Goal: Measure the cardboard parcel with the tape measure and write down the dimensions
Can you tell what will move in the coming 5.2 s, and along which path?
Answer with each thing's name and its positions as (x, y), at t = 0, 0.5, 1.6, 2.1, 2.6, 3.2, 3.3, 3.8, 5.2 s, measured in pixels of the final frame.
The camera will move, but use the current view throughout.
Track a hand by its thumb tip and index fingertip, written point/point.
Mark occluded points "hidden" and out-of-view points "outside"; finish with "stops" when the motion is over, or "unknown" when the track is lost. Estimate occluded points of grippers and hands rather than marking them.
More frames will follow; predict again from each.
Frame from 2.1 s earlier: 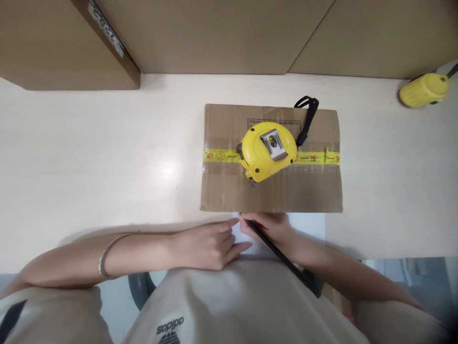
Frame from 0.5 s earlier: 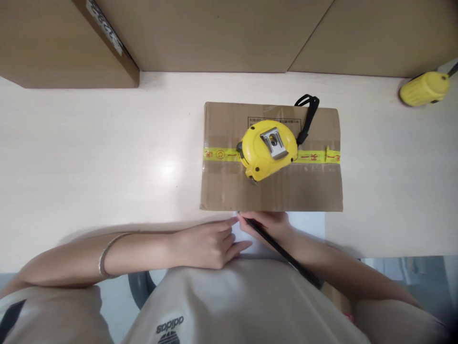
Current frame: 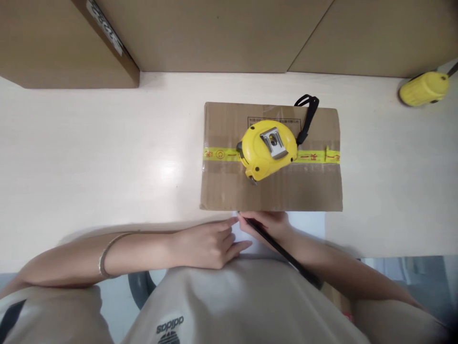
yellow tape measure with metal clip: (269, 149) (269, 149) (269, 149) (272, 140) (251, 143) (371, 156) (382, 155) (252, 133) (314, 78)
black pen: (280, 249) (280, 250) (275, 216) stops
left hand: (235, 244)/(250, 240) (235, 246)/(250, 241) (221, 220)/(229, 182) (188, 150)/(226, 134) (197, 147)/(220, 132) (205, 152)/(222, 135) (205, 151)/(222, 135) (172, 137)/(215, 118) (273, 236)/(303, 213)
right hand: (246, 215)/(246, 223) (247, 215)/(247, 224) (339, 232)/(320, 206) (264, 176)/(275, 124) (251, 164)/(227, 140) (374, 177)/(365, 149) (380, 179)/(362, 147) (256, 159)/(216, 124) (335, 93)/(309, 81)

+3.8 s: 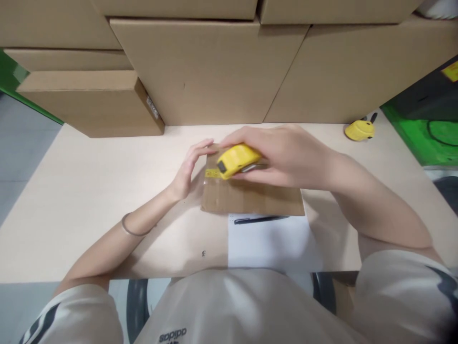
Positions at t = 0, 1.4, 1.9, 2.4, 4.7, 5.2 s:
small cardboard parcel with yellow tape: (250, 183) (250, 183) (250, 183) (260, 161) (261, 176) (250, 167)
yellow tape measure with metal clip: (238, 161) (276, 128) (334, 192) (355, 157) (227, 163) (254, 161)
left hand: (190, 162)/(214, 152) (259, 234)/(275, 211) (227, 193)/(227, 166) (213, 155)/(210, 112) (220, 208)/(199, 148) (207, 150)/(211, 136)
right hand: (234, 172)/(213, 155) (279, 139)/(265, 133) (332, 194)/(322, 183) (352, 162)/(345, 154) (226, 169)/(211, 164) (254, 164)/(245, 139)

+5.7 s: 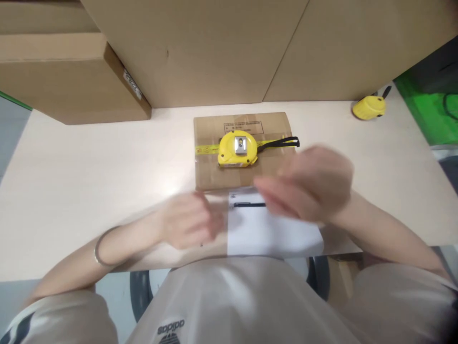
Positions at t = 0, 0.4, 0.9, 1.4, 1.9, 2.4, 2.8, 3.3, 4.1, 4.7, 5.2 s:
black pen: (258, 204) (263, 202) (270, 220) stops
left hand: (216, 221)/(214, 215) (233, 242)/(247, 236) (230, 241)/(247, 236) (230, 239)/(247, 237) (228, 237)/(247, 236) stops
right hand: (254, 189)/(254, 186) (285, 202)/(276, 205) (241, 219)/(240, 216) (238, 211)/(241, 213) (237, 209)/(243, 216) (238, 210)/(242, 216) (238, 209)/(243, 217) (237, 208)/(241, 215) stops

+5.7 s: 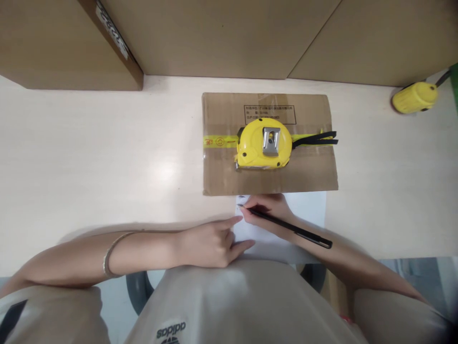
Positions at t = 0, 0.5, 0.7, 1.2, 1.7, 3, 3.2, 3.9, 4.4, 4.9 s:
yellow tape measure with metal clip: (264, 143) (264, 143) (264, 143) (264, 143) (264, 143) (264, 143) (264, 143) (264, 143) (261, 141) (222, 119)
black pen: (285, 226) (286, 225) (286, 226) (286, 227) (286, 227) (290, 227) (303, 246) (263, 209) (263, 216) (263, 216)
right hand: (244, 209)/(249, 216) (245, 209)/(250, 216) (245, 209)/(249, 215) (245, 210)/(251, 217) (245, 210)/(251, 217) (248, 213)/(254, 219) (254, 218)/(258, 219) (292, 214)/(288, 214) (260, 164)/(262, 119) (217, 144)/(205, 101)

